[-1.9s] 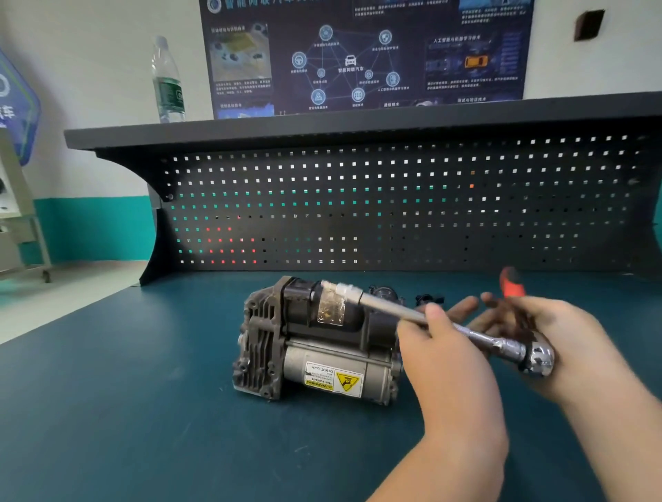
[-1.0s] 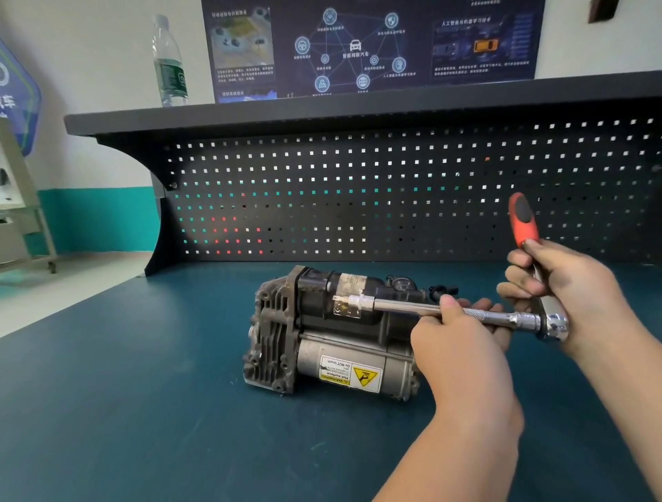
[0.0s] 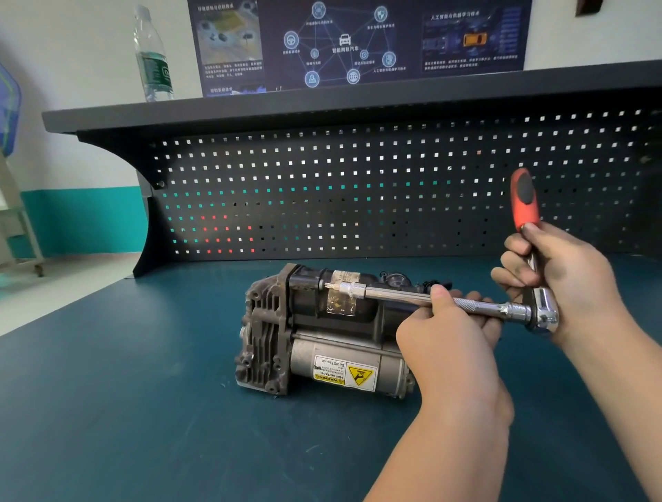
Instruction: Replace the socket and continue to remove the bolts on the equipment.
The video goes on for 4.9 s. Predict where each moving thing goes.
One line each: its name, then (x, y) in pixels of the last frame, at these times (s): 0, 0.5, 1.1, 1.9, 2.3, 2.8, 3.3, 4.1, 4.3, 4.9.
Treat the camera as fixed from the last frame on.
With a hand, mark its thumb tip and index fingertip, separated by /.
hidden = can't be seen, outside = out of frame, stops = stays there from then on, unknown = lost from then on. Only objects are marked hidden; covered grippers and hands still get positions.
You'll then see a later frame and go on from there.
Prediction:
red-handled ratchet wrench with extension: (512, 312) (513, 311) (513, 320) (513, 320) (514, 321) (524, 320) (514, 337) (520, 329) (514, 330) (516, 321)
right hand: (520, 226)/(526, 234) (544, 194)/(528, 168) (530, 202)/(511, 197) (539, 202)/(536, 176) (486, 287)/(490, 302) (500, 269)/(493, 288) (573, 224)/(596, 177) (560, 203)/(549, 210) (521, 247)/(518, 262) (501, 259)/(498, 280)

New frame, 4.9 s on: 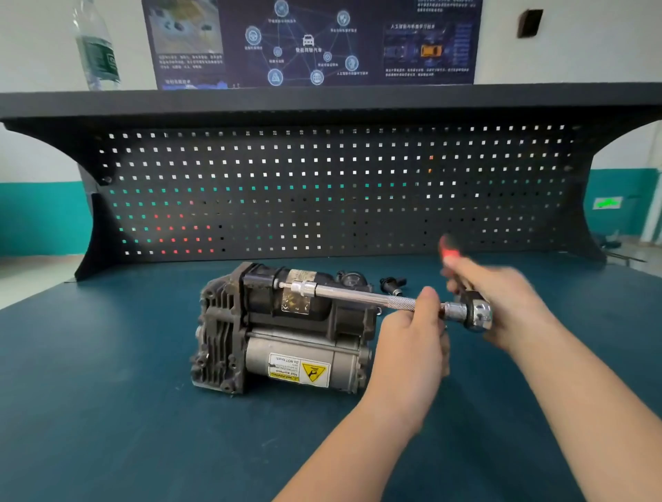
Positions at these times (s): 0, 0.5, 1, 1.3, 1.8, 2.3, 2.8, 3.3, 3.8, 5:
left hand: (432, 292)/(437, 349) (426, 301)/(420, 342) (425, 289)/(421, 334) (425, 285)/(428, 322) (420, 293)/(427, 329) (421, 280)/(423, 330) (420, 290)/(427, 332) (432, 287)/(437, 324) (430, 296)/(433, 341) (435, 290)/(430, 338)
right hand: (443, 255)/(440, 275) (477, 210)/(464, 224) (492, 211)/(471, 204) (446, 255)/(438, 269) (477, 214)/(458, 230) (497, 208)/(471, 203) (450, 259)/(441, 273) (443, 255)/(443, 278) (487, 206)/(467, 238) (492, 229)/(475, 256)

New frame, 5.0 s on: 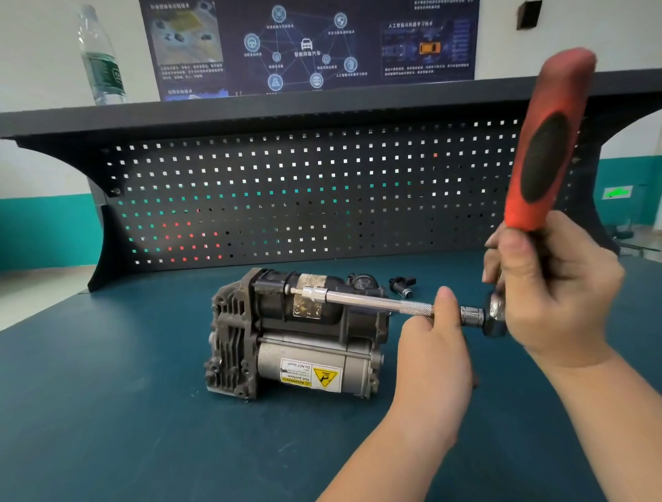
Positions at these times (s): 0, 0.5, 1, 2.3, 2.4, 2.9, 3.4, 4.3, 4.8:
red-handled ratchet wrench with extension: (471, 316) (467, 320) (463, 328) (458, 325) (462, 312) (457, 319) (464, 316) (461, 317) (464, 322)
left hand: (447, 289)/(445, 337) (445, 291)/(446, 340) (446, 306)/(447, 340) (440, 306)/(437, 339) (437, 298)/(433, 335) (435, 310)/(432, 335) (428, 302)/(431, 330) (445, 292)/(441, 338) (446, 304)/(446, 341)
right hand: (505, 226)/(488, 253) (496, 208)/(482, 241) (457, 252)/(452, 278) (465, 230)/(461, 253) (484, 208)/(472, 234) (475, 224)/(465, 245) (446, 262)/(445, 278) (504, 222)/(475, 230) (475, 225)/(461, 240)

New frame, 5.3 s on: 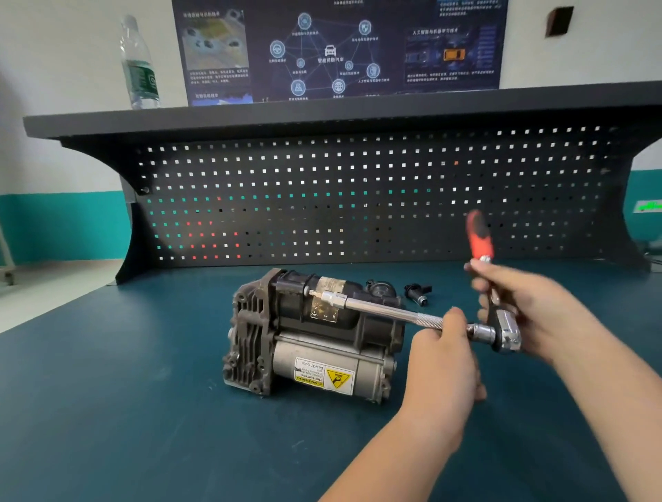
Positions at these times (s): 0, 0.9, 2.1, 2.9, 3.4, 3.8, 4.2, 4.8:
left hand: (463, 314)/(460, 347) (465, 328)/(453, 348) (457, 315)/(450, 339) (462, 320)/(456, 345) (458, 312)/(455, 341) (464, 320)/(454, 350) stops
right hand: (469, 264)/(463, 273) (514, 249)/(500, 260) (496, 246)/(488, 260) (461, 273)/(463, 287) (451, 293)/(458, 306) (504, 244)/(492, 255) (512, 241)/(492, 247) (504, 245)/(483, 251)

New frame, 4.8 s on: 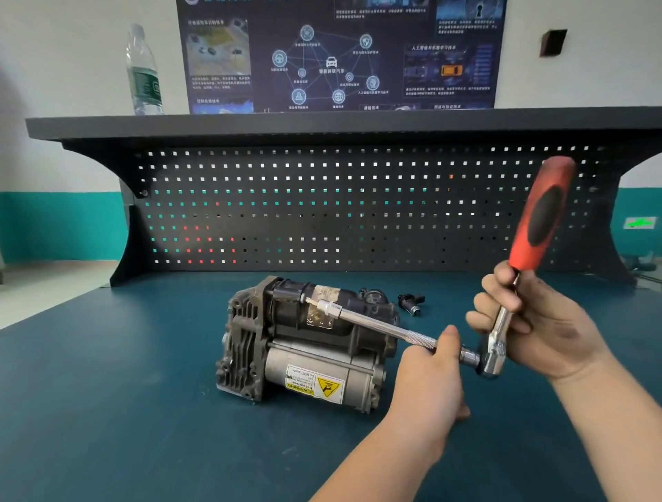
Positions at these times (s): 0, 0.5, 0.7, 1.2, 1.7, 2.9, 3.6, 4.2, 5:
left hand: (454, 330)/(445, 363) (455, 321)/(447, 362) (457, 325)/(451, 360) (458, 329)/(458, 368) (464, 332)/(448, 363) (476, 327)/(457, 360) (474, 332)/(459, 362) (463, 323)/(444, 359) (424, 319)/(446, 346)
right hand: (491, 260)/(472, 265) (490, 256)/(470, 260) (480, 266)/(472, 281) (496, 256)/(482, 265) (498, 253)/(485, 265) (457, 287)/(452, 304) (481, 257)/(469, 275) (493, 249)/(479, 266) (454, 312)/(456, 314)

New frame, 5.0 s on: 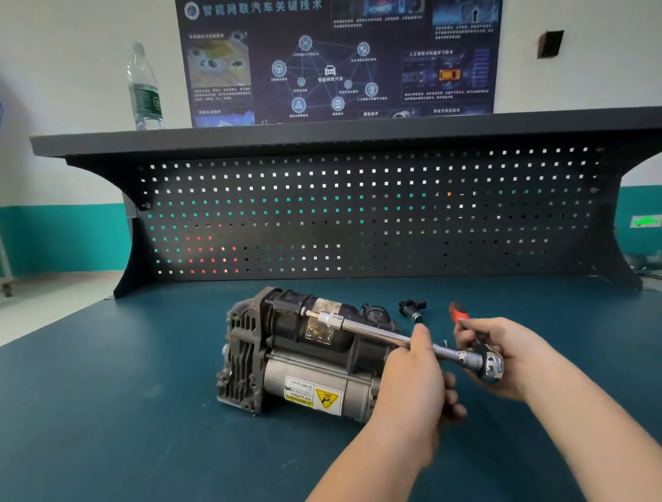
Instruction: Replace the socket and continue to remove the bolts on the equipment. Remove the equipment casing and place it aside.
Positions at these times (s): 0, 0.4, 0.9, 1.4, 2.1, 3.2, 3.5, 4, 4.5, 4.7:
red-handled ratchet wrench with extension: (469, 359) (477, 363) (492, 375) (536, 305) (491, 336) (444, 359) stops
long silver bolt: (302, 311) (302, 311) hidden hidden hidden (286, 314) (307, 321) (427, 320) hidden hidden
left hand: (422, 328)/(445, 354) (414, 324)/(448, 364) (301, 330)/(310, 308) (300, 323)/(308, 314) (299, 325)/(310, 313) (305, 344)/(296, 305) (300, 333)/(297, 306) (299, 321)/(295, 298) stops
right hand: (454, 319)/(456, 321) (458, 317)/(453, 316) (455, 306)/(459, 320) (602, 241)/(588, 254) (471, 331)/(481, 344) (293, 321)/(296, 312) (325, 328)/(324, 315) (441, 319)/(449, 320) (355, 291)/(348, 277) (312, 367)/(318, 311)

